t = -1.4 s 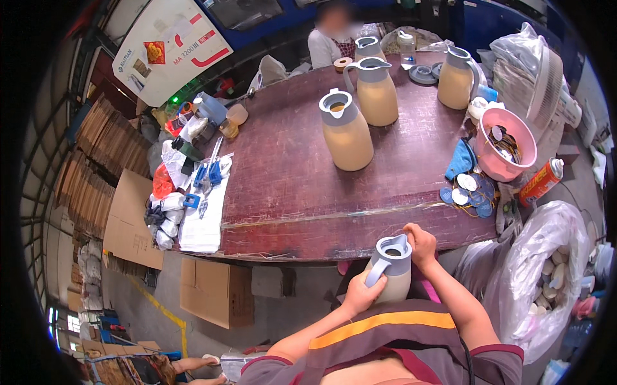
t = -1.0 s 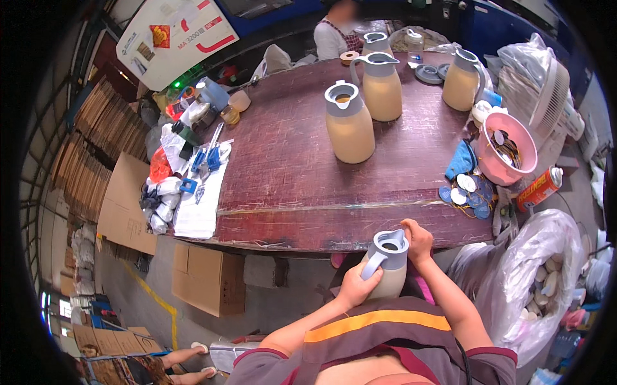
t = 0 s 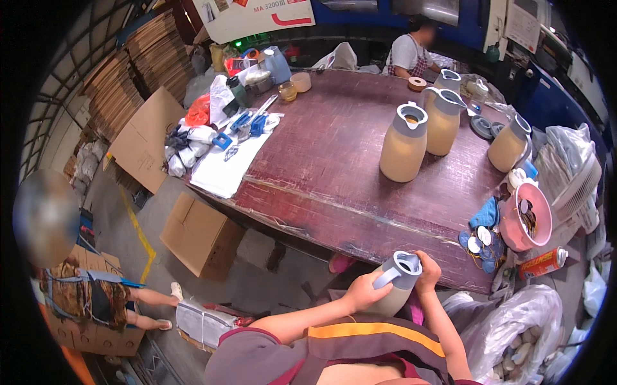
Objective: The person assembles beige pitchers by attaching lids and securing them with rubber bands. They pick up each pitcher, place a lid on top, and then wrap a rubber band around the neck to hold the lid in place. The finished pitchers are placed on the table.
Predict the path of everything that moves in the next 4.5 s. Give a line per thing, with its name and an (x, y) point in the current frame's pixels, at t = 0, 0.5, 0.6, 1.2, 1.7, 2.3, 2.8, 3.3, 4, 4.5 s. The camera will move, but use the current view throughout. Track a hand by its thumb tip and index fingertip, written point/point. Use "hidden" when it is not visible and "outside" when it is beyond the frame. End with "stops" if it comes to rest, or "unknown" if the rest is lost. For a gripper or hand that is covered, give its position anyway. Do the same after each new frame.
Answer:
beige pitcher with grey handle: (395, 284) (396, 283) (395, 283) (395, 283) (397, 283) (396, 284) (387, 288) (391, 287) (385, 291) (368, 298)
cream pitcher lid: hidden hidden hidden hidden hidden hidden hidden hidden (519, 352) (428, 282)
left hand: (391, 286)/(390, 278) (392, 289)/(390, 281) (392, 289)/(390, 281) (395, 286)/(393, 277) (394, 290)/(391, 281) (391, 284)/(391, 273) (390, 289)/(389, 287) (390, 288)/(389, 280) (383, 284)/(384, 274) (388, 313)/(391, 303)
right hand: (415, 260)/(416, 254) (416, 261)/(418, 256) (416, 261)/(418, 256) (417, 259)/(418, 252) (418, 260)/(421, 253) (416, 258)/(418, 254) (503, 274)/(515, 261) (495, 327)/(501, 328) (525, 348)/(527, 349) (413, 311)/(417, 300)

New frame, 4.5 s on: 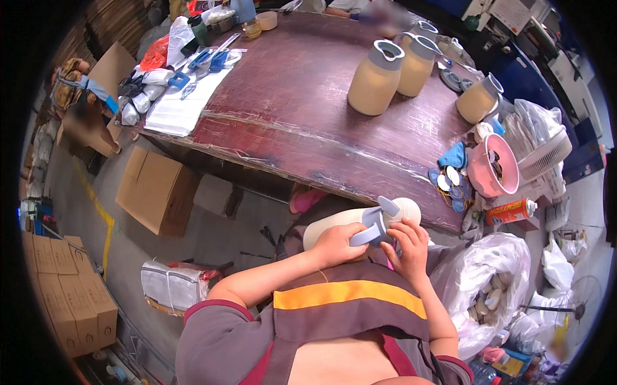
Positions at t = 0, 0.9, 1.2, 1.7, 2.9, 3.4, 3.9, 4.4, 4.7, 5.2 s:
beige pitcher with grey handle: (342, 229) (360, 218) (355, 221) (345, 227) (353, 219) (355, 234) (357, 210) (365, 212) (360, 213) (358, 210)
cream pitcher lid: (405, 212) (414, 181) (395, 208) (383, 218) (395, 213) (388, 210) (390, 180) (374, 170) (368, 172) (363, 174)
round blue tag with elastic band: hidden hidden hidden hidden hidden hidden hidden (404, 192) (398, 201) (346, 204)
left hand: (366, 245)/(367, 235) (363, 228)/(363, 218) (366, 238)/(368, 227) (353, 237)/(358, 224) (362, 244)/(370, 232) (355, 229)/(351, 221) (383, 231)/(382, 231) (365, 204)/(364, 214) (337, 198)/(348, 204) (345, 207)/(346, 207)
right hand: (390, 243)/(395, 230) (404, 195)/(418, 176) (382, 229)/(395, 199) (374, 229)/(382, 202) (382, 218)/(399, 195) (373, 225)/(376, 199) (400, 184)/(393, 170) (394, 212)/(404, 197) (400, 208)/(399, 203) (362, 230)/(363, 224)

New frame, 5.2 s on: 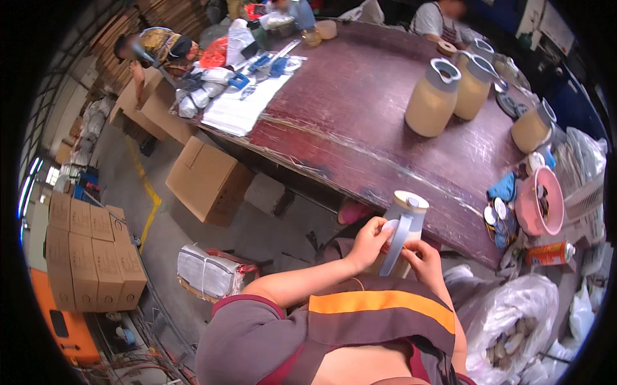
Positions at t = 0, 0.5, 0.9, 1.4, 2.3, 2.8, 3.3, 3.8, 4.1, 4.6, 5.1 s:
beige pitcher with grey handle: (401, 234) (401, 235) (401, 232) (400, 241) (363, 203) (311, 95) (304, 79) stops
beige pitcher with grey handle: (432, 100) (432, 100) (432, 100) (432, 100) (432, 100) (432, 100) (433, 103) (396, 250) (395, 240) (390, 246) (395, 248)
cream pitcher lid: (411, 200) (415, 202) (419, 203) (427, 211) (385, 158) (298, 58) (293, 47) stops
round blue tag with elastic band: (390, 227) (404, 240) (417, 252) (441, 233) (354, 161) (296, 88) (291, 74) stops
left hand: (391, 228)/(391, 228) (386, 235)/(387, 230) (390, 250)/(399, 239) (392, 238)/(394, 227) (347, 180)/(343, 167) (300, 121)/(290, 115) (341, 198)/(343, 194) (395, 202)/(396, 200) (390, 215)/(391, 215) (398, 234)/(395, 231) (396, 239)/(394, 234)
right hand: (403, 253)/(405, 247) (430, 245)/(425, 232) (398, 259)/(408, 249) (430, 237)/(436, 241) (401, 261)/(403, 258) (410, 250)/(410, 246) (447, 99)/(453, 84) (447, 244)/(453, 234) (531, 317)/(538, 317) (484, 337)/(490, 336) (498, 341)/(508, 342)

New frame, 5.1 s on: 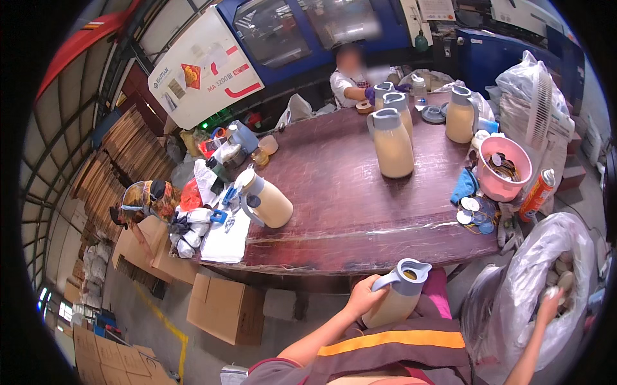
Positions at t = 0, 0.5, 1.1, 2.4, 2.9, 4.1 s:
beige pitcher with grey handle: (397, 295) (400, 293) (386, 303) (395, 303) (394, 300) (399, 283)
cream pitcher lid: (552, 293) (404, 281) (403, 290) (422, 283) (414, 286) (390, 247)
left hand: (387, 288)/(386, 285) (386, 302)/(385, 296) (383, 303)/(384, 293) (393, 289)/(392, 280) (384, 286)/(392, 273) (385, 271)/(392, 282)
right hand: (551, 293)/(561, 285) (411, 296)/(407, 277) (401, 302)/(395, 277) (417, 296)/(420, 264) (408, 304)/(411, 271) (464, 201)/(466, 196)

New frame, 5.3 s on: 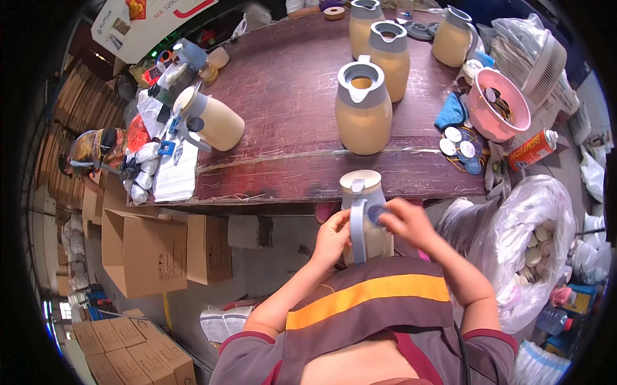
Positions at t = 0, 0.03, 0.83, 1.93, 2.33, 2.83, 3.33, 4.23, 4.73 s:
beige pitcher with grey handle: (366, 218) (367, 218) (360, 218) (343, 226) (343, 228) (281, 202) (224, 144) (213, 138) (213, 138)
beige pitcher with grey handle: (363, 111) (363, 111) (363, 111) (363, 111) (363, 111) (363, 111) (363, 111) (368, 112) (360, 131)
cream pitcher lid: (361, 180) (362, 180) (351, 183) (345, 183) (347, 185) (258, 160) (194, 125) (186, 119) (186, 119)
round blue tag with elastic band: (378, 216) (373, 220) (356, 230) (384, 203) (375, 214) (243, 200) (216, 155) (204, 144) (204, 144)
left hand: (354, 221)/(357, 216) (357, 222)/(359, 217) (341, 237)/(347, 227) (327, 201)/(317, 195) (330, 202)/(323, 195) (255, 205)/(256, 210) (227, 167)/(223, 168) (267, 172)/(256, 164) (270, 167)/(262, 159)
right hand: (387, 214)/(388, 206) (378, 220)/(380, 212) (362, 237)/(356, 222) (384, 213)/(393, 214) (377, 220)/(387, 219) (386, 222)/(391, 223) (410, 229)/(411, 231) (371, 102)/(373, 72) (397, 134)/(397, 125)

